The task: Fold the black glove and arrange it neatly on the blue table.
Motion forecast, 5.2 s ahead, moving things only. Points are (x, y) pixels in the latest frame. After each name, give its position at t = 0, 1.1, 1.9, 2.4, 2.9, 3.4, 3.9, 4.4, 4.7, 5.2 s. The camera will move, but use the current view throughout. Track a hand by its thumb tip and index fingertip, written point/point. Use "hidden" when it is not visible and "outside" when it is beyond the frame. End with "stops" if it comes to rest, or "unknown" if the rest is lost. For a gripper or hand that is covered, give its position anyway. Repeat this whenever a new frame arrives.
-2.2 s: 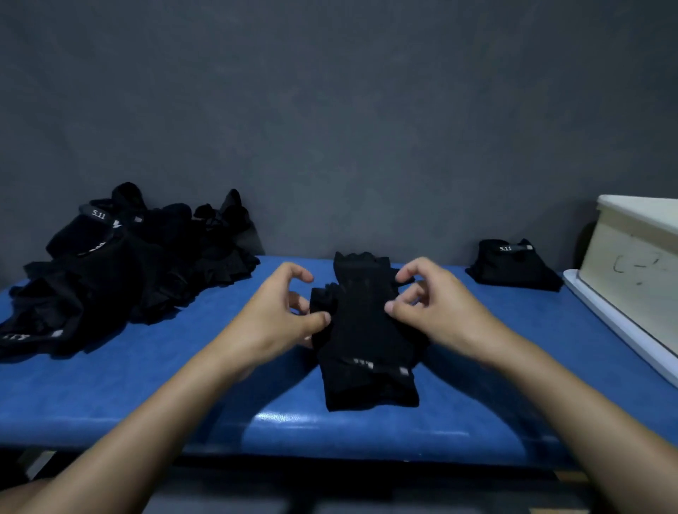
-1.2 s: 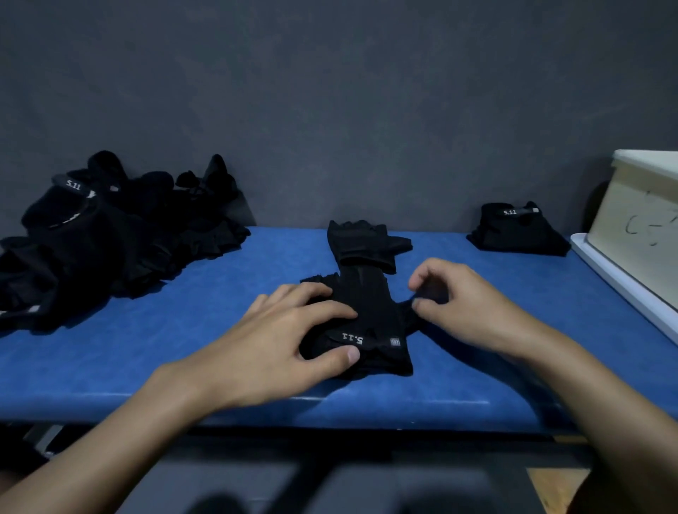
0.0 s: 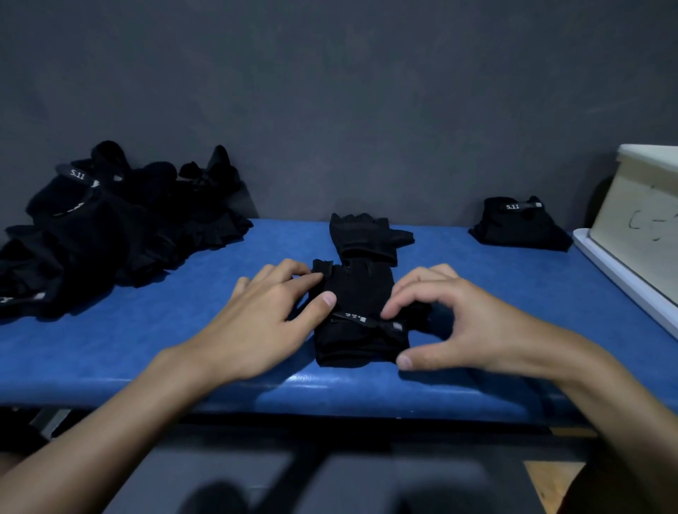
black fingerless glove pair: (358, 313) (359, 313) (357, 312) (365, 304) (353, 282) (357, 287) (482, 290) (539, 262) (540, 253) (537, 250)
left hand: (332, 293)/(327, 270) (351, 335)/(343, 275) (342, 371)/(353, 301) (340, 318)/(329, 323) (324, 279)/(313, 259) (336, 308)/(328, 280) (472, 315)/(459, 278) (535, 277)/(519, 250) (536, 268)/(520, 244) (537, 269)/(525, 241)
right hand: (393, 369)/(379, 321) (384, 334)/(369, 284) (399, 364)/(388, 337) (397, 286)/(386, 295) (372, 270)/(374, 263) (369, 319)/(386, 243) (498, 315)/(513, 248) (556, 294)/(562, 258) (554, 283)/(563, 253) (545, 271)/(552, 242)

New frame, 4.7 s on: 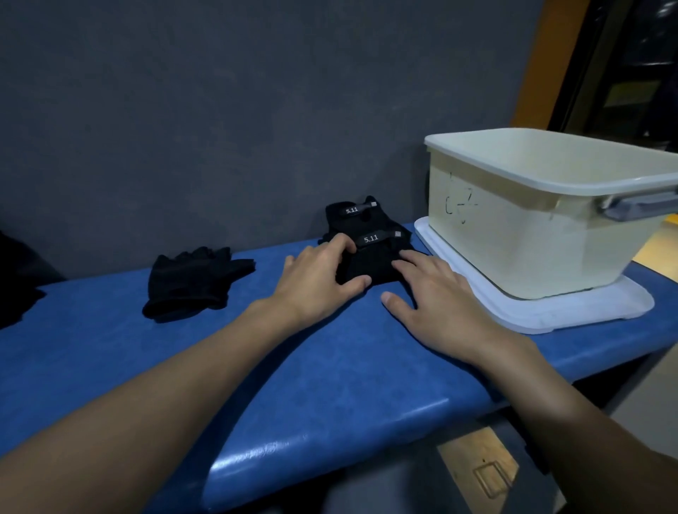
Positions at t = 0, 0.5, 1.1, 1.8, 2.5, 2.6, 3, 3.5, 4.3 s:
black fingerless glove: outside outside outside outside (17, 221) (31, 226) (72, 271) (120, 286) (118, 278)
left hand: (368, 274)/(353, 251) (364, 277)/(351, 249) (69, 301)/(60, 296) outside outside outside (11, 257)/(18, 218) (39, 263)/(29, 214) (16, 248)/outside
right hand: (381, 288)/(392, 252) (367, 278)/(375, 245) (120, 300)/(120, 267) outside (17, 219)/outside (46, 223)/outside (68, 260)/(67, 203) (112, 267)/(85, 251) (144, 241)/(148, 253)

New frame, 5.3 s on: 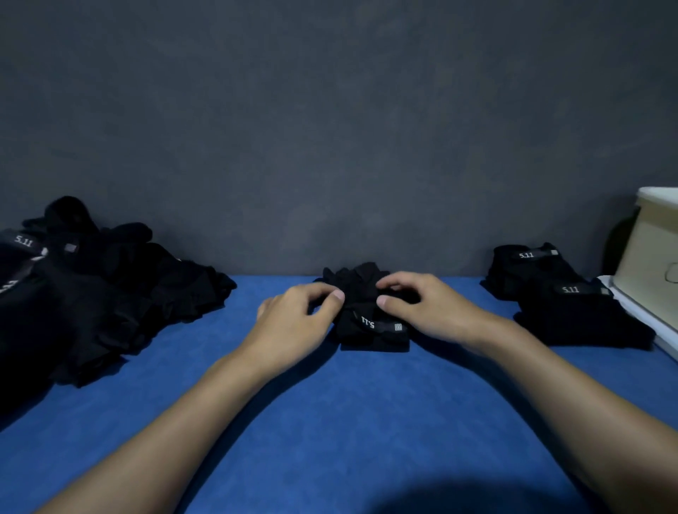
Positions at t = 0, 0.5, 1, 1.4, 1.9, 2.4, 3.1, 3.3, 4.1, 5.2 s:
black fingerless glove: hidden (365, 414) (371, 396) stops
black fingerless glove: (367, 309) (361, 357) (361, 307) (367, 334) (369, 335) (373, 338) (367, 332) (377, 333) (374, 330) (368, 340)
left hand: (343, 288)/(350, 296) (324, 335)/(335, 346) (330, 304)/(332, 268) (337, 326)/(338, 306) (354, 369)/(363, 338) (335, 319)/(349, 319) (342, 332)/(332, 306) (358, 333)/(362, 296) (378, 374)/(398, 336) (344, 356)/(354, 311)
right hand: (371, 297)/(368, 289) (384, 345)/(376, 326) (397, 302)/(390, 273) (389, 319)/(384, 296) (401, 371)/(383, 351) (425, 314)/(397, 302) (398, 318)/(389, 286) (424, 326)/(418, 323) (398, 316)/(380, 307) (388, 377)/(383, 344)

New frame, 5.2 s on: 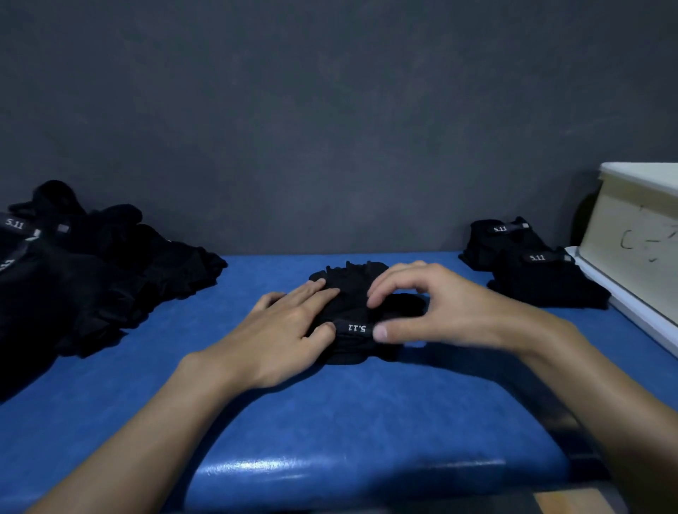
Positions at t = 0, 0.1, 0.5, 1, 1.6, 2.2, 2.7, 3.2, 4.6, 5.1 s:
black fingerless glove: (352, 355) (352, 355) (349, 349) (348, 322) (349, 303) (342, 300) (367, 315) (553, 352) (565, 329) (555, 331)
black fingerless glove: (352, 305) (353, 304) (351, 302) (348, 305) (347, 286) (340, 285) (367, 300) (558, 334) (572, 316) (550, 319)
left hand: (330, 320)/(340, 282) (332, 319)/(341, 282) (341, 367)/(349, 301) (338, 313)/(343, 308) (316, 295)/(308, 265) (323, 306)/(321, 289) (350, 324)/(340, 295) (536, 365)/(525, 321) (483, 322)/(469, 290) (210, 302)/(205, 285)
right hand: (369, 335)/(365, 307) (377, 366)/(366, 326) (377, 341)/(361, 325) (378, 344)/(361, 303) (368, 263)/(365, 266) (354, 253)/(366, 254) (388, 328)/(381, 274) (588, 374)/(574, 309) (531, 324)/(529, 281) (284, 291)/(278, 270)

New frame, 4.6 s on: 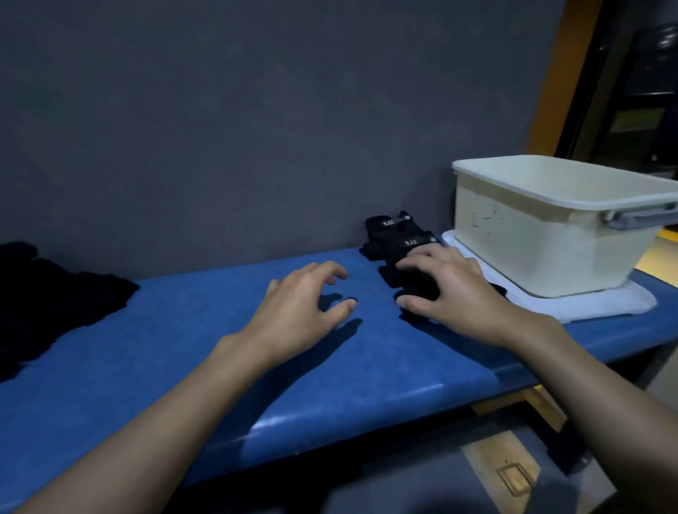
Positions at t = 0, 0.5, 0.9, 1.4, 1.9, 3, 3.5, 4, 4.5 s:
black fingerless glove: (422, 296) (408, 299) stops
black fingerless glove: (421, 284) (379, 291) stops
black fingerless glove: (104, 294) (104, 294) (104, 294) (125, 287) (179, 279) (204, 327) (192, 327) (181, 327) (168, 348)
left hand: (356, 299)/(347, 275) (113, 319)/(109, 305) (48, 344)/(52, 320) (56, 317)/(56, 283) (140, 287)/(141, 282) (189, 333)/(194, 310) (182, 346)/(185, 302) (173, 345)/(174, 297) (33, 314)/(35, 288)
right hand: (394, 295)/(394, 262) (185, 299)/(180, 282) (76, 315)/(77, 296) (113, 269)/(112, 258) (192, 276)/(172, 252) (221, 327)/(224, 305) (202, 333)/(209, 288) (204, 330)/(203, 291) (91, 316)/(95, 296)

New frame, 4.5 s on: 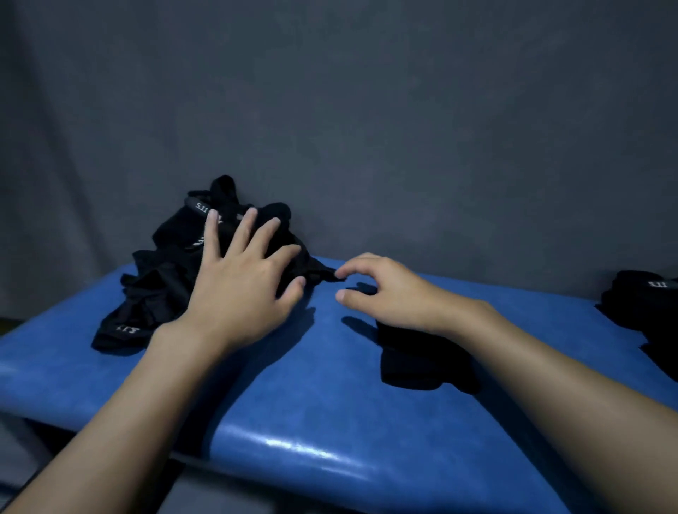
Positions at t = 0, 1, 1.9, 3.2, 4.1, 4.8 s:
black fingerless glove: (309, 267) (368, 254) (417, 275) (422, 324) (417, 332) (433, 319)
left hand: (303, 278)/(295, 251) (346, 279)/(336, 230) (385, 239)/(360, 212) (431, 368)/(429, 343) (399, 330)/(388, 313) (453, 360)/(460, 320)
right hand: (335, 292)/(333, 273) (383, 239)/(383, 226) (441, 232)/(442, 256) (458, 327)/(461, 327) (442, 325)/(431, 316) (468, 335)/(461, 328)

